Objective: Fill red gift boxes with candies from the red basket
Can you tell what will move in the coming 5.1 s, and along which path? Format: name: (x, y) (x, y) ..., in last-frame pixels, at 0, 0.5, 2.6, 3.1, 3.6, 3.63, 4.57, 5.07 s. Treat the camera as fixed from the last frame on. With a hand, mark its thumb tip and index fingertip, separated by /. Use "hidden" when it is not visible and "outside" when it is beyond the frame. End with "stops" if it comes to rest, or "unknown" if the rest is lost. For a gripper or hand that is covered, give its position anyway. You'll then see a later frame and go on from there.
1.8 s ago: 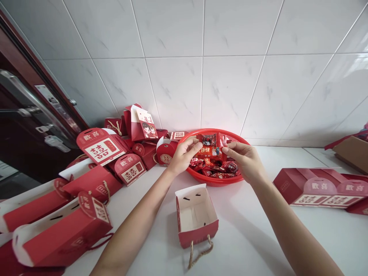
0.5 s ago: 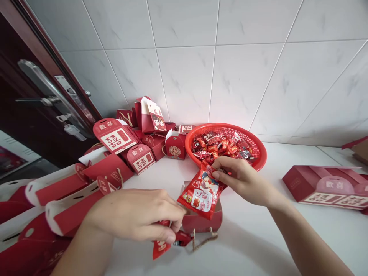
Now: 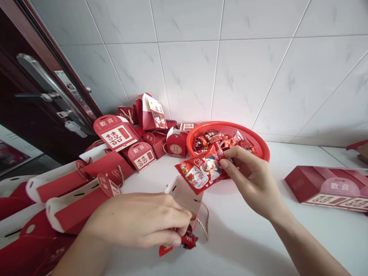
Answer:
red gift box with tan rope handles: (187, 202) (214, 225) (214, 213) (211, 217) (218, 224) (217, 222) (223, 220) (221, 219)
large red cartoon snack packet: (202, 171) (202, 202) hidden hidden (212, 222) (212, 219) (220, 209) (218, 212)
small dark red wrapped candy: (189, 240) (197, 263) (195, 249) (198, 251) (202, 249) (201, 247) (202, 242) (201, 242)
small orange-red candy packet: (166, 248) (171, 263) hidden hidden hidden hidden hidden hidden
left hand: (177, 239)/(169, 247) (182, 266)/(174, 261) (182, 250)/(180, 254) (186, 252)/(183, 255) (191, 249)/(187, 254) (191, 248)/(187, 253) (194, 236)/(190, 245) (192, 240)/(187, 249)
right hand: (221, 159)/(222, 166) (208, 176)/(216, 185) unknown

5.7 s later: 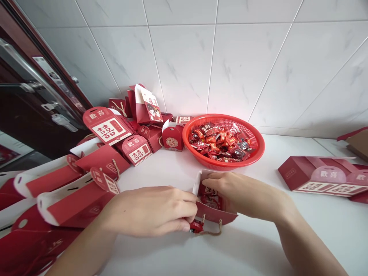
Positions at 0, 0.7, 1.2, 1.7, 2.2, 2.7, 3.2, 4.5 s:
red gift box with tan rope handles: (216, 202) (215, 203) (215, 203) (215, 203) (215, 203) (217, 200) (225, 210) (214, 203)
small dark red wrapped candy: (197, 225) (211, 166) (210, 191) (211, 188) stops
small orange-red candy packet: hidden (193, 178) (195, 198) (198, 188) (204, 167) (220, 168) (227, 194) (221, 207)
left hand: (188, 226)/(183, 234) (200, 168)/(198, 169) (199, 190)/(205, 193) (203, 180)/(206, 182) (208, 169)/(207, 162) (204, 184)/(207, 174) (203, 189)/(209, 198) (202, 186)/(208, 188)
right hand: (227, 191)/(217, 202) (213, 171)/(213, 169) (225, 189)/(216, 199) (217, 179)/(221, 191) (207, 173)/(209, 167) (222, 172)/(225, 173) (236, 188)/(225, 198) (241, 190)/(231, 189)

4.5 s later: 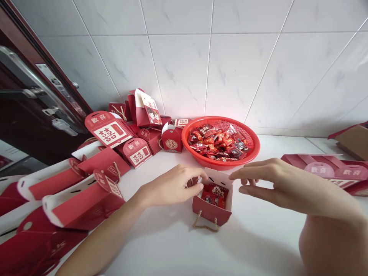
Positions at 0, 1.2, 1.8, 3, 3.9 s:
red gift box with tan rope handles: (213, 199) (213, 211) (212, 207) (266, 169) (300, 172)
left hand: (202, 184)/(208, 186) (207, 198)/(217, 192) (208, 192)/(222, 171) (222, 191)/(221, 183) (217, 192)/(220, 186)
right hand: (238, 185)/(229, 186) (228, 202)/(225, 190) (226, 203)/(220, 193) (265, 170)/(275, 160) (242, 171)/(245, 155)

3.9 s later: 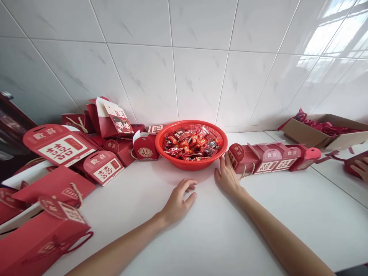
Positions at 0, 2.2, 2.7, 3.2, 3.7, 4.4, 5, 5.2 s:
red gift box with red cord handles: (46, 239) (134, 213) (202, 190) (208, 192) (197, 193) (193, 194) stops
left hand: (195, 193)/(198, 186) (118, 209)/(113, 207) (179, 184)/(187, 195) (181, 189)/(192, 198) (176, 175)/(186, 178) (186, 140)/(186, 137) (189, 137)/(193, 135) (189, 136)/(192, 135)
right hand: (218, 168)/(218, 154) (212, 177)/(214, 183) (217, 169)/(213, 174) (213, 184)/(229, 184) (214, 177)/(221, 187) (205, 138)/(211, 145) (193, 135)/(196, 136) (197, 132)/(202, 134)

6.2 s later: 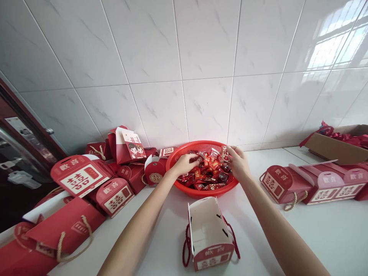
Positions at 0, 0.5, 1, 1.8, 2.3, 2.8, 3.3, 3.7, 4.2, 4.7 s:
bunch of red and white wrapped candies: (225, 152) (219, 151) (218, 153) (217, 153) (216, 153) (208, 158) (211, 158) (214, 156) (213, 157) (215, 154)
dark red candy with silver edges: hidden hidden hidden hidden hidden hidden hidden hidden (187, 173) (198, 159)
left hand: (199, 163)/(201, 159) (191, 154)/(190, 146) (182, 155)/(187, 154) (190, 160)/(191, 159) (194, 156)/(199, 155) (199, 156)/(207, 158) (207, 157)/(205, 164) (196, 158)/(195, 160) (185, 180)/(189, 173) (200, 164)/(201, 154)
right hand: (224, 146)/(227, 149) (216, 156)/(220, 152) (216, 156)/(220, 155) (217, 158)/(220, 153) (215, 159)/(216, 153) (210, 158)/(213, 154) (210, 160)/(213, 154) (213, 154)/(216, 153) (211, 157)/(215, 154) (217, 153)/(215, 152)

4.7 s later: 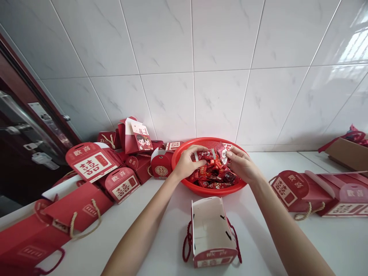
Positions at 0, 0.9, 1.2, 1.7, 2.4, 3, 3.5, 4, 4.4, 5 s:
bunch of red and white wrapped candies: (223, 153) (226, 154) (226, 151) (217, 157) (225, 152) (229, 149) (231, 148) (233, 147) (232, 147) (225, 151)
left hand: (207, 161)/(209, 151) (206, 158)/(205, 144) (203, 154)/(201, 148) (213, 166)/(209, 154) (185, 159)/(190, 155) (184, 176)/(195, 176) (203, 145)/(202, 142) (204, 138)/(203, 141) (204, 141)/(200, 143) (208, 155)/(207, 151)
right hand: (225, 152)/(223, 150) (228, 153)/(226, 151) (226, 150)/(227, 150) (219, 156)/(217, 153) (229, 148)/(232, 148) (233, 146)/(236, 147) (234, 146)/(237, 147) (234, 145)/(238, 148) (234, 146)/(237, 148) (227, 148)/(230, 148)

